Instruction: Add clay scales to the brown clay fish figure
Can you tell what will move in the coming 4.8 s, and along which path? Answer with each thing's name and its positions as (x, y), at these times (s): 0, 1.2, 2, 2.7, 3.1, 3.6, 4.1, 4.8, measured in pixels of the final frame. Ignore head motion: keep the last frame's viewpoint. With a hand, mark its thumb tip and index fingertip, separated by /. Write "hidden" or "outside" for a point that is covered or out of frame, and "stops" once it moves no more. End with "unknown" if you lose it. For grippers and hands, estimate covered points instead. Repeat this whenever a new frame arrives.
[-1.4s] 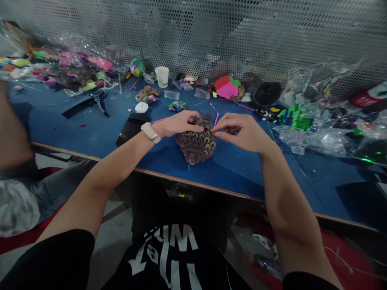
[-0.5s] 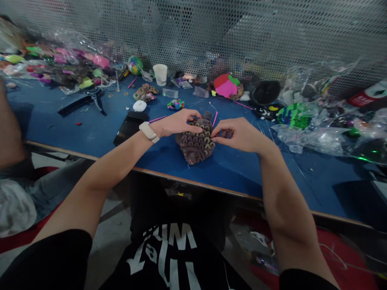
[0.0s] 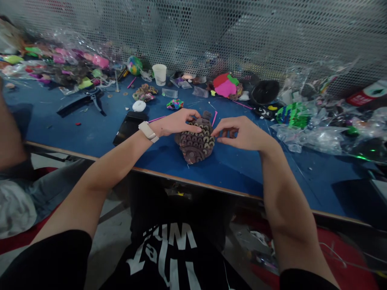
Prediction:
small olive-brown clay lump: hidden hidden (180, 119) (191, 118) (188, 115) (194, 118) (193, 116) (188, 117)
left hand: (203, 133)/(201, 123) (204, 132)/(204, 128) (182, 124)/(182, 122) (210, 125)/(205, 125) (199, 116)/(196, 119) (200, 124)/(200, 121) (210, 119)/(205, 124) (197, 121)/(191, 122)
right hand: (215, 140)/(211, 139) (209, 128)/(216, 123) (206, 127)/(210, 130) (203, 123)/(202, 123) (239, 97)/(239, 99) (206, 117)/(205, 115) (206, 118)/(204, 120) (206, 122)/(208, 122)

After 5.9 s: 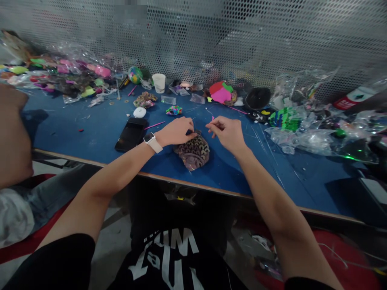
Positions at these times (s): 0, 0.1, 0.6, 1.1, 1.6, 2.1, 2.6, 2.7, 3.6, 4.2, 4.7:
brown clay fish figure: (193, 151) (193, 151) (199, 151) (198, 132) (199, 130) (198, 131) (199, 132) (199, 131) hidden (199, 131) (199, 130)
left hand: (195, 134)/(191, 136) (197, 136)/(192, 137) (208, 144)/(208, 131) (203, 124)/(199, 122) (205, 126)/(201, 117) stops
right hand: (205, 124)/(207, 129) (206, 123)/(208, 128) (213, 119)/(211, 119) (212, 118)/(210, 119) (213, 118)/(212, 120) (211, 117)/(215, 122) (219, 113)/(218, 108) (219, 113)/(220, 106) (230, 107)/(225, 115) (225, 110)/(221, 116) (222, 113)/(218, 111)

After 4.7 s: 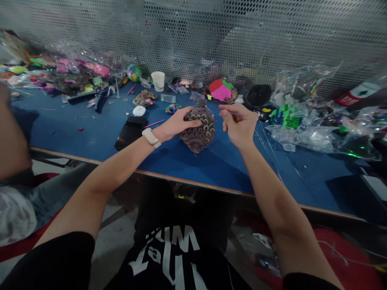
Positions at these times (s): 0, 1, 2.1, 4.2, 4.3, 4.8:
right hand: (221, 111)/(217, 109) (217, 114)/(215, 114) (218, 117)/(210, 119) (210, 115)/(215, 120) (210, 114)/(215, 118) (208, 117)/(212, 124)

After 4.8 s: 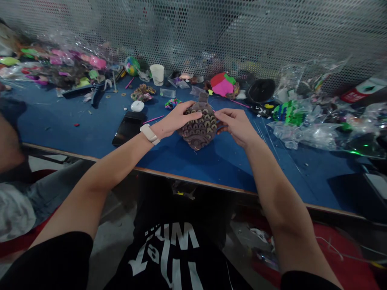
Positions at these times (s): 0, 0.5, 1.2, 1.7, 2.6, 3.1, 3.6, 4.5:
brown clay fish figure: (200, 126) (201, 134) (200, 143) stops
small olive-brown clay lump: hidden hidden (177, 118) (195, 119) (187, 116) (193, 113) (190, 110) (196, 118)
left hand: (205, 113)/(206, 109) (206, 119)/(206, 119) (174, 126)/(179, 122) (202, 128)/(203, 106) (193, 122)/(193, 121) (205, 119)/(203, 113) (204, 116)/(201, 110) (200, 122)/(203, 116)
right hand: (210, 113)/(213, 119) (215, 104)/(212, 122) (207, 117)/(217, 132) (204, 125)/(197, 118) (252, 90)/(251, 91) (205, 119)/(203, 115) (221, 108)/(217, 107) (202, 119)/(208, 117)

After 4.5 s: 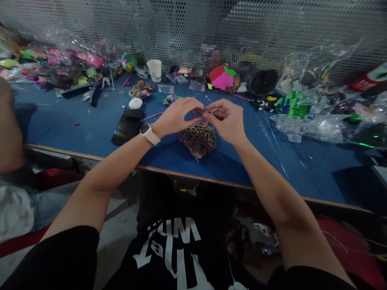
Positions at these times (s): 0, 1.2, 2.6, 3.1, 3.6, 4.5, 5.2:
small olive-brown clay lump: (195, 113) (177, 116) (170, 118) stops
left hand: (199, 117)/(202, 111) (176, 117)/(180, 113) unknown
right hand: (200, 114)/(206, 111) (207, 107)/(208, 114) (215, 100)/(211, 101) (206, 114)/(205, 112) (207, 112)/(205, 113) (201, 116)/(205, 114) (206, 122)/(211, 122)

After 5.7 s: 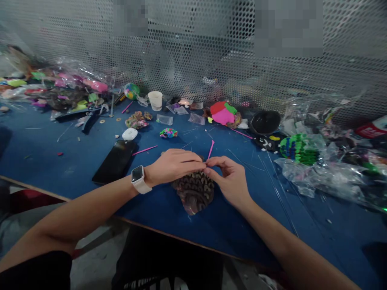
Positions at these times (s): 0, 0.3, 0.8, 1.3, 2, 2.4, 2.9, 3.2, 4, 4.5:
left hand: (198, 170)/(205, 170) (202, 171)/(206, 167) (202, 171)/(205, 168) (197, 167)/(205, 166) (202, 166)/(203, 165) (201, 167)/(204, 166) (194, 162)/(188, 161) (198, 176)/(190, 164) (208, 180)/(216, 170) (206, 183)/(212, 163)
right hand: (202, 168)/(205, 167) (202, 170)/(208, 169) (203, 171)/(208, 170) (203, 171)/(208, 172) (200, 170)/(206, 169) (198, 171)/(207, 167) (208, 162)/(206, 158) (209, 159)/(209, 156) (215, 166)/(206, 168) (212, 168)/(204, 170)

